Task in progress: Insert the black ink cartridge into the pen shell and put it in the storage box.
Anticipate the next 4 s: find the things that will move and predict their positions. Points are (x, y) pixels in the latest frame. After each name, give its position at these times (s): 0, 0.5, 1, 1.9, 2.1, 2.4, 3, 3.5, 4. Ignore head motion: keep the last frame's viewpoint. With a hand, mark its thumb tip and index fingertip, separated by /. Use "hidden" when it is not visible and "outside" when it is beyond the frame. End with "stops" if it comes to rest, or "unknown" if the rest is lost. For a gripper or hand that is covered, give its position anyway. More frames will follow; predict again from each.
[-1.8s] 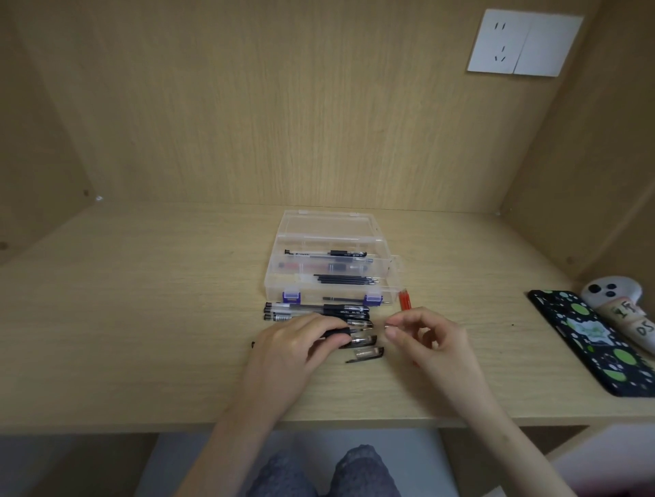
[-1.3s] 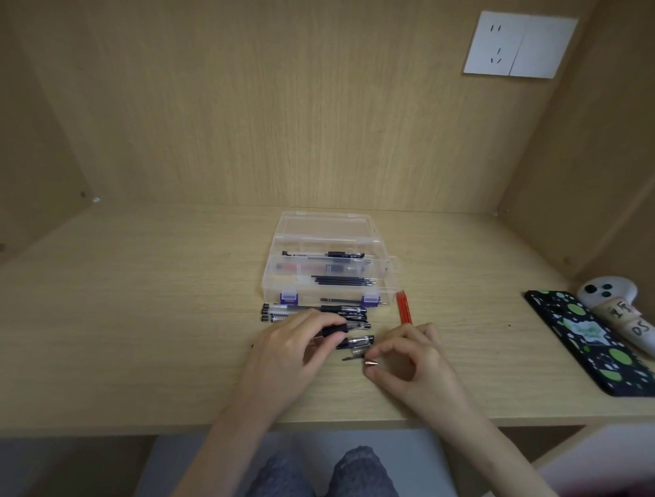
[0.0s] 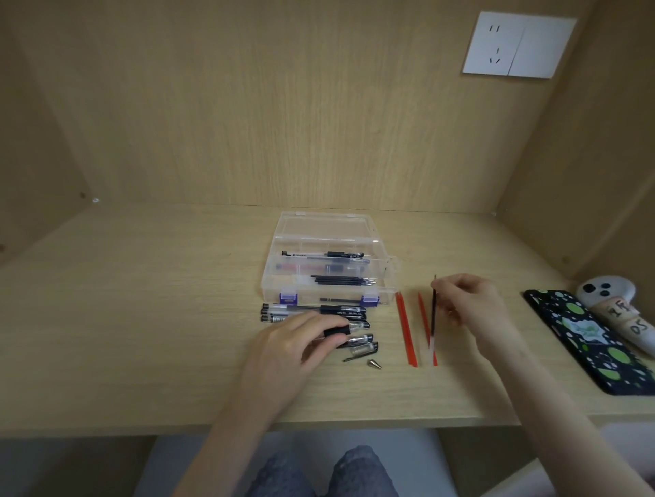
clear gel pen shell with black grip: (324, 332) (324, 332) (321, 329) (319, 326) (318, 327) (319, 326) (307, 318) stops
black ink cartridge: (433, 318) (412, 329) stops
black ink cartridge: (340, 300) (340, 300) (340, 300) (337, 298) (340, 294) (356, 272) (379, 285) (386, 289) (387, 291)
left hand: (346, 333)/(351, 321) (345, 333)/(352, 320) (342, 330)/(348, 316) (340, 326)/(344, 315) (339, 325)/(342, 315) (338, 326)/(343, 313) (328, 315)/(329, 305) (323, 316)/(328, 300) (324, 315)/(329, 298)
right hand: (435, 280)/(432, 289) (424, 292)/(421, 295) (421, 275)/(416, 276) (342, 299)/(362, 299) (347, 293)/(359, 298) (359, 272)/(357, 272) (396, 285)/(384, 284) (409, 280)/(404, 297) (411, 279)/(405, 300)

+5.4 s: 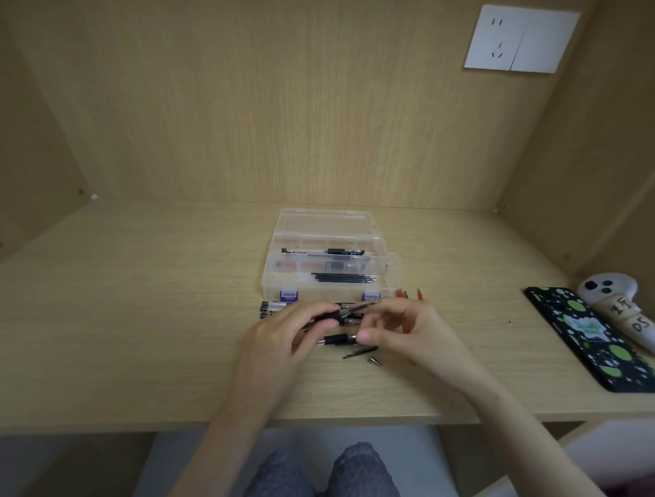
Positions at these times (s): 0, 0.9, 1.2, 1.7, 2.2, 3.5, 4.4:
small silver pen tip: (375, 361) (382, 325) (376, 320) (362, 327) stops
left hand: (334, 321)/(338, 304) (339, 328)/(344, 315) (340, 328)/(344, 317) (342, 330)/(345, 321) (343, 330)/(346, 319) (343, 331)/(347, 319) (339, 327)/(342, 313)
right hand: (357, 337)/(348, 317) (374, 333)/(375, 322) (371, 327)/(367, 314) (362, 310)/(362, 338) (357, 317)/(359, 318) (356, 322)/(359, 329) (356, 324)/(359, 323)

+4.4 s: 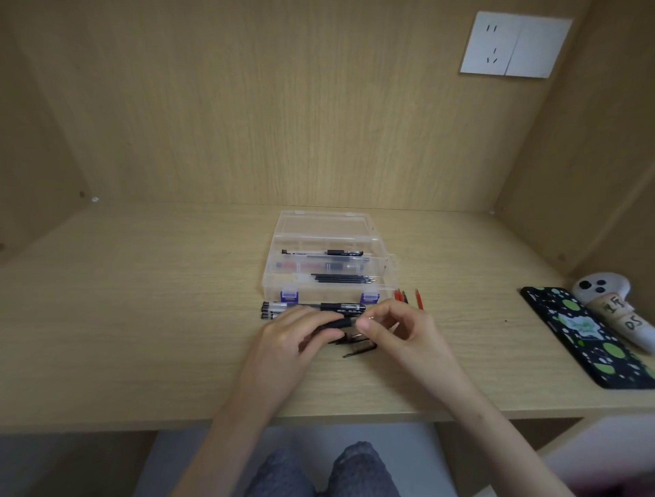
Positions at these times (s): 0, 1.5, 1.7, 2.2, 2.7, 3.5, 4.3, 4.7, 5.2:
clear gel pen shell with black grip: (318, 328) (319, 324) (324, 326) (325, 328) (340, 233) (322, 254) stops
clear gel pen shell with black grip: (337, 340) (337, 340) (337, 340) (337, 340) (312, 342) (313, 326) (307, 329) (311, 330) (321, 336)
clear pen cap with black clip: (360, 348) (385, 309) (372, 316) (367, 322) (380, 228) hidden hidden hidden hidden
clear pen cap with black clip: (359, 336) (359, 336) (359, 336) (359, 336) (358, 336) (358, 315) (372, 326) (360, 343) hidden
small silver pen tip: hidden hidden hidden hidden hidden hidden (344, 319) (350, 321) (354, 334)
left hand: (339, 326)/(342, 312) (337, 325)/(342, 308) (337, 329)/(340, 316) (339, 331)/(342, 316) (351, 340)/(347, 320) (335, 322)/(340, 309) (345, 332)/(335, 309) (341, 330)/(337, 318) (346, 336)/(346, 328)
right hand: (356, 323)/(359, 322) (382, 312)/(375, 305) (365, 319)/(360, 309) (363, 324)/(356, 315) (378, 227)/(372, 222) (342, 322)/(335, 311) (367, 334)/(372, 328) (358, 347)/(357, 325) (352, 334)/(352, 329)

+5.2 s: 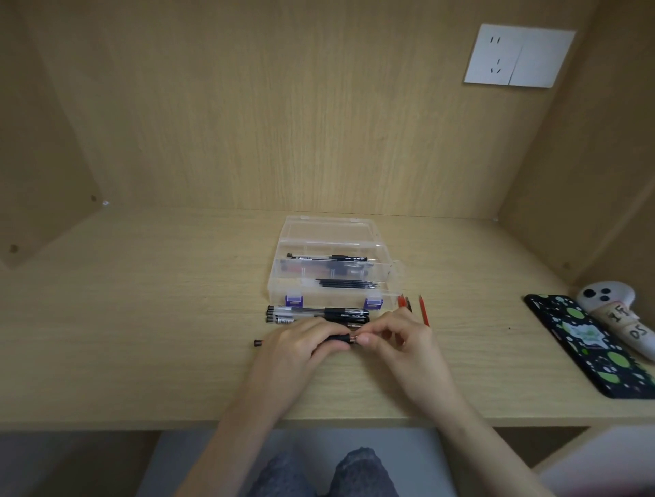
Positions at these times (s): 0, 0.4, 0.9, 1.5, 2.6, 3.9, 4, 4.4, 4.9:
small silver pen tip: (357, 338) (359, 338) (365, 338) (364, 337) (370, 356) (374, 364) stops
red ink cartridge: hidden hidden hidden hidden (359, 328) (439, 304) (463, 318) (411, 331) (390, 318)
right hand: (355, 339)/(355, 333) (356, 340)/(357, 337) (353, 347)/(356, 321) (357, 342)/(356, 325) (365, 361)/(366, 349) (454, 263)/(462, 251) (442, 264)/(451, 251) (409, 284)/(419, 275) (393, 277)/(385, 275)

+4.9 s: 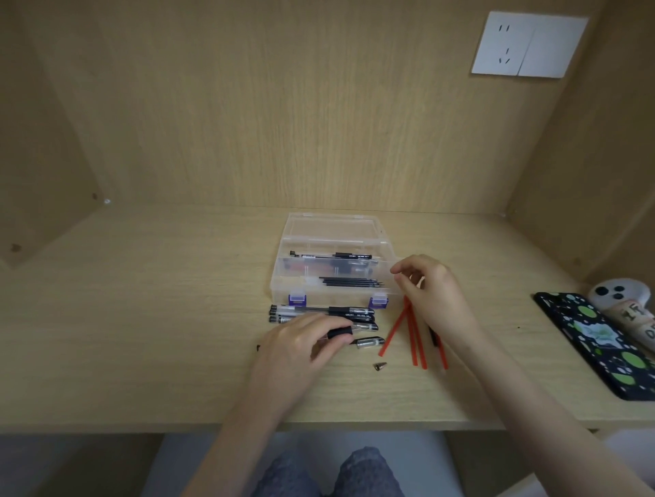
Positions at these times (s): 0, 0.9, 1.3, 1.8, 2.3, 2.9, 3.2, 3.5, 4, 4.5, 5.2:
small silver pen tip: (380, 366) (380, 366) (380, 366) (380, 366) (380, 366) (380, 366) (380, 366) (380, 366) (380, 367) (388, 328) (372, 324)
black ink cartridge: hidden hidden (348, 297) (350, 295) (366, 271) (397, 289) (397, 294) (395, 294) (359, 319) (364, 324) hidden
left hand: (354, 333)/(354, 324) (351, 331)/(352, 322) (352, 331)/(353, 321) (352, 331)/(353, 322) (351, 328)/(351, 317) (346, 326)/(347, 314) (346, 327)/(346, 315) (345, 327)/(346, 314) (347, 326)/(349, 314) (348, 330)/(351, 317) (350, 333)/(353, 321)
right hand: (399, 275)/(390, 273) (352, 274)/(360, 287) (350, 280)/(358, 301) (350, 286)/(361, 298) (375, 276)/(364, 270) (414, 273)/(400, 280) (413, 280)/(400, 284) (409, 284)/(390, 285) (379, 374)/(374, 359) (382, 332)/(382, 325) (364, 330)/(363, 317)

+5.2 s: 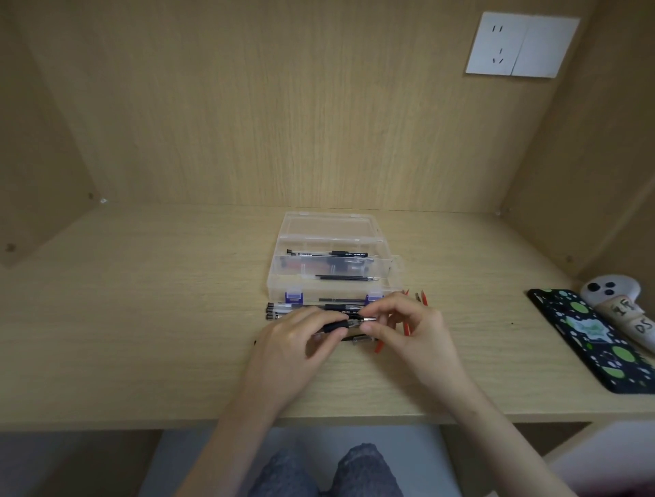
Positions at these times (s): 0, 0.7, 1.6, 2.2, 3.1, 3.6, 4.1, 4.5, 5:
clear gel pen shell with black grip: (321, 329) (324, 331) (324, 331) (324, 330) (319, 324) (320, 323) (324, 325) (333, 329) (366, 266)
clear pen cap with black clip: (359, 338) (359, 338) hidden hidden (360, 338) (389, 309) (369, 318) (366, 324) (409, 270)
left hand: (346, 329)/(349, 317) (348, 331)/(350, 320) (348, 331)/(350, 320) (350, 332)/(348, 316) (342, 322)/(344, 306) (338, 319)/(344, 304) (344, 325)/(343, 311) (341, 330)/(344, 321) (335, 320)/(336, 301)
right hand: (360, 327)/(359, 313) (356, 313)/(362, 334) (352, 322)/(354, 321) (355, 322)/(355, 329) (357, 344)/(354, 333) (398, 302)/(383, 302) (364, 317)/(353, 310) (363, 322)/(352, 317) (410, 268)/(401, 262)

